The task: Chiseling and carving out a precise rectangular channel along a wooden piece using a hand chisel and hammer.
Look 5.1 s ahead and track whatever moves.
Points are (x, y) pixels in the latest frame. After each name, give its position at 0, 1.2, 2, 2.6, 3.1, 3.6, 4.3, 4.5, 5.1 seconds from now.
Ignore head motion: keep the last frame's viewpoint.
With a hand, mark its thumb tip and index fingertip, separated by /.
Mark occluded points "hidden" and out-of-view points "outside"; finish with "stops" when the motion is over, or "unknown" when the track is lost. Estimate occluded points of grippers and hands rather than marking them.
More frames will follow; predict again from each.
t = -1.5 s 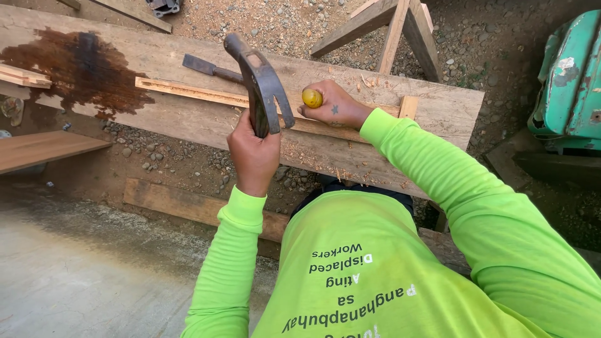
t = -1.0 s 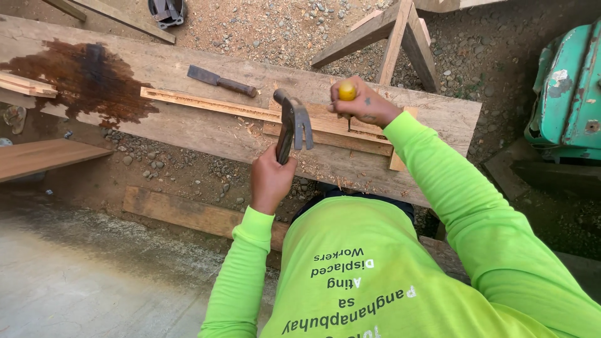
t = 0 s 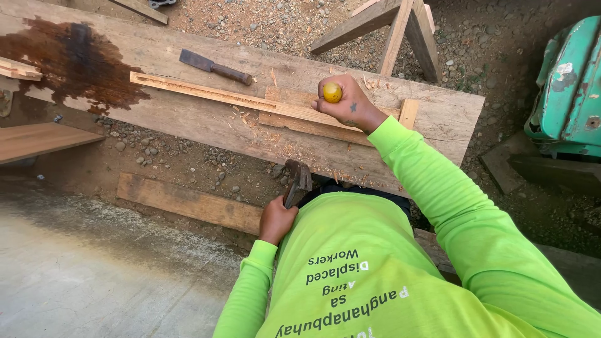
steel claw hammer: (297, 180) (154, 59) (139, 60) (246, 73) (286, 86) (266, 94) (256, 142) (258, 179) (285, 182)
yellow-handled chisel: (332, 93) (298, 87) (304, 93) (306, 94) (310, 95) (304, 96) (288, 88) (354, 75) (327, 87)
left hand: (295, 208)/(290, 206) (218, 105)/(208, 106) (216, 98)/(200, 94) (260, 115)/(257, 104) (281, 129)/(275, 124) (270, 116)/(269, 117) (271, 170)/(268, 175) (270, 202)/(268, 206) (288, 209)/(286, 206)
right hand: (313, 105)/(329, 105) (288, 103)/(299, 101) (291, 108)/(305, 105) (294, 109)/(306, 106) (297, 112)/(302, 109) (294, 111)/(305, 109) (286, 109)/(298, 106) (329, 92)/(346, 95) (306, 99)/(323, 103)

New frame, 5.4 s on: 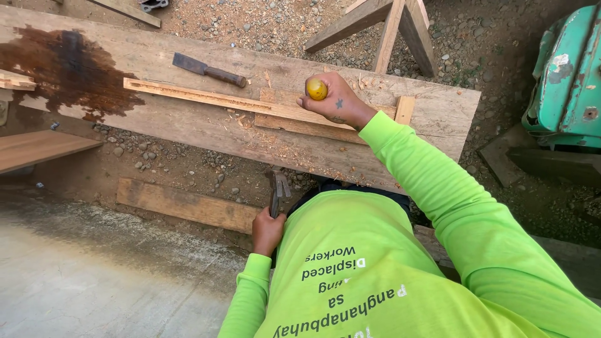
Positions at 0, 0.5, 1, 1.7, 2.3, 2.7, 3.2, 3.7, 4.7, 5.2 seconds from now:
steel claw hammer: (278, 190) (280, 187) (231, 108) (219, 90) (249, 97) (275, 100) (298, 109) (281, 179) (345, 257) (400, 323)
yellow-handled chisel: (316, 89) (312, 94) (306, 101) (303, 100) (302, 102) (305, 103) (350, 92) (407, 77) (404, 150) (401, 151)
left hand: (282, 215)/(280, 217) (285, 216)/(280, 213) (258, 147)/(256, 141) (250, 122)/(247, 113) (268, 123)/(263, 119) (279, 140)/(274, 139) (291, 150)/(284, 153) (284, 205)/(280, 206) (288, 270)/(277, 268) (197, 235)/(193, 233)
right hand: (298, 103)/(315, 105) (295, 108)/(311, 109) (291, 114)/(308, 114) (290, 115)/(304, 114) (291, 117)/(303, 115) (292, 121)/(297, 117) (304, 122)/(310, 121) (378, 88)/(390, 92) (396, 156)/(400, 128) (395, 159)/(396, 126)

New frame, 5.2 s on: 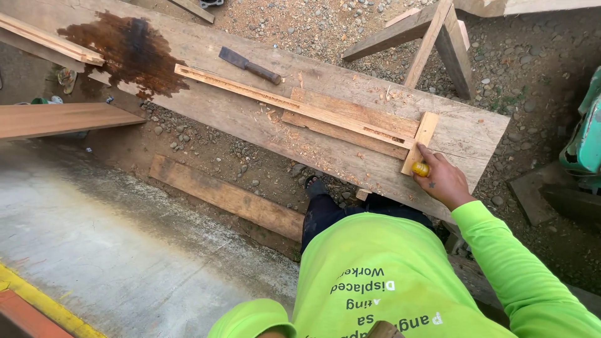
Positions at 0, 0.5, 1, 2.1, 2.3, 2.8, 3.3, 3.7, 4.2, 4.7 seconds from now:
steel claw hammer: (383, 330) (364, 318) (279, 265) (313, 197) (311, 192) (325, 188) (332, 189) (320, 187) (302, 188) (291, 184)
yellow-handled chisel: (421, 169) (432, 155) (430, 137) (434, 163) (437, 164) (439, 164) (437, 164) (436, 163) (421, 122) (376, 80)
left hand: (213, 207)/(209, 204) (195, 216)/(193, 213) (179, 255)/(174, 245) (313, 215)/(309, 208) (314, 209)/(310, 206) (323, 208)/(319, 202) (323, 212)/(319, 202) (318, 214)/(316, 210) (312, 208)/(308, 206) (304, 200)/(301, 208)
right hand: (413, 176)/(420, 144) (424, 165)/(437, 129) (424, 150)/(437, 112) (425, 173)/(439, 137) (429, 173)/(441, 137) (430, 172)/(445, 136) (429, 171)/(444, 135) (427, 171)/(442, 136) (402, 131)/(415, 132) (354, 86)/(366, 90)

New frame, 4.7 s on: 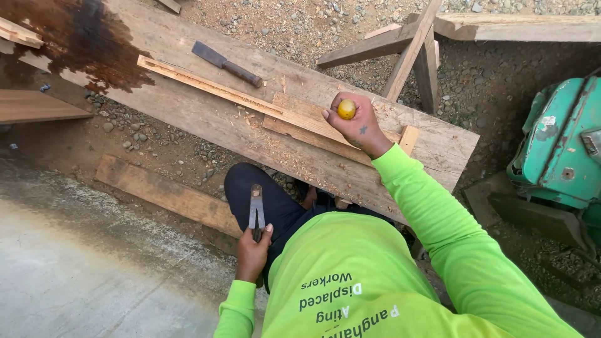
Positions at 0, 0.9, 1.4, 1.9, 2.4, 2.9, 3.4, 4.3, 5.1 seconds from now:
steel claw hammer: (256, 208) (263, 195) (262, 203) (264, 205) (268, 204) (269, 204) (269, 202) (265, 144) (303, 115)
yellow-handled chisel: (347, 110) (338, 115) (336, 114) (339, 115) (333, 118) (329, 118) (320, 113) (312, 111) (332, 115)
left hand: (271, 226)/(267, 234) (278, 210)/(274, 221) (277, 215)/(273, 224) (277, 220)/(272, 225) (280, 218)/(275, 223) (281, 217)/(276, 222) (281, 215)/(276, 222) (276, 166)/(270, 161) (310, 145)/(302, 138)
right hand: (324, 114)/(336, 119) (320, 126)/(331, 126) (318, 127)/(332, 127) (320, 125)/(336, 126) (317, 128)/(331, 127) (316, 130)/(328, 129) (308, 127)/(318, 124) (301, 130)/(312, 127) (317, 125)/(331, 123)

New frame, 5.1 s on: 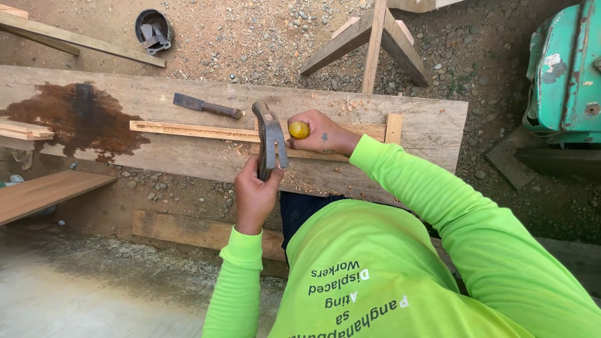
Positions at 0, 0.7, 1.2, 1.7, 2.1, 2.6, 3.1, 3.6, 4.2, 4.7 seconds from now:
steel claw hammer: (269, 139) (252, 138) (271, 141) (276, 133) (247, 127) (263, 130) (271, 133) (274, 190) (280, 196) (283, 195)
yellow-handled chisel: (299, 130) (287, 133) (289, 135) (293, 125) (286, 126) (288, 125) (290, 124) (368, 113) (312, 124) (311, 126)
left hand: (283, 164)/(275, 159) (260, 167)/(250, 165) (267, 174)/(260, 174) (269, 166)/(264, 167) (251, 149)/(250, 145) (260, 151)/(257, 145) (270, 167)/(263, 164) (283, 210)/(278, 206) (289, 219)/(285, 216) (292, 217)/(286, 215)
right hand: (288, 143)/(301, 138) (281, 150)/(289, 146) (279, 154)/(284, 150) (280, 143)/(282, 141) (279, 142)/(285, 139) (280, 141)/(285, 139) (279, 144)/(283, 141) (344, 126)/(358, 130) (296, 138)/(312, 136) (296, 140)/(313, 138)

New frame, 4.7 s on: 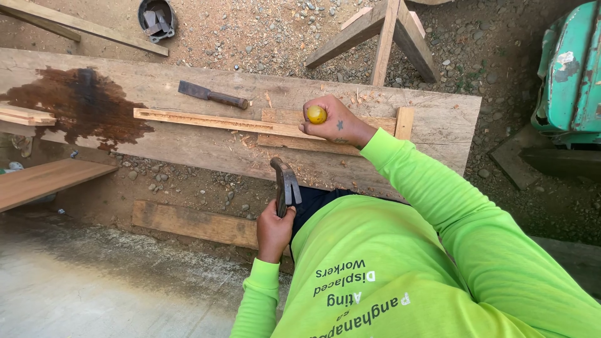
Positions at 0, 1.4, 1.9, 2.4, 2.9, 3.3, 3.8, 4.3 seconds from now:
steel claw hammer: (285, 185) (196, 114) (212, 110) (241, 113) (289, 124) (278, 169) (282, 193) (285, 193)
yellow-handled chisel: (316, 115) (298, 119) (298, 119) (298, 119) (318, 119) (335, 118) (333, 106) (310, 113)
left hand: (293, 207)/(288, 205) (234, 142)/(231, 144) (250, 136)/(245, 140) (265, 141)/(260, 136) (280, 156)/(273, 153) (279, 195)/(275, 193) (288, 216)/(283, 212) (291, 217)/(286, 213)
right hand: (301, 128)/(318, 127) (288, 133)/(302, 131) (289, 133)/(300, 131) (291, 134)/(300, 130) (293, 136)/(295, 132) (324, 135)/(336, 131) (315, 124)/(331, 124) (298, 128)/(315, 126)

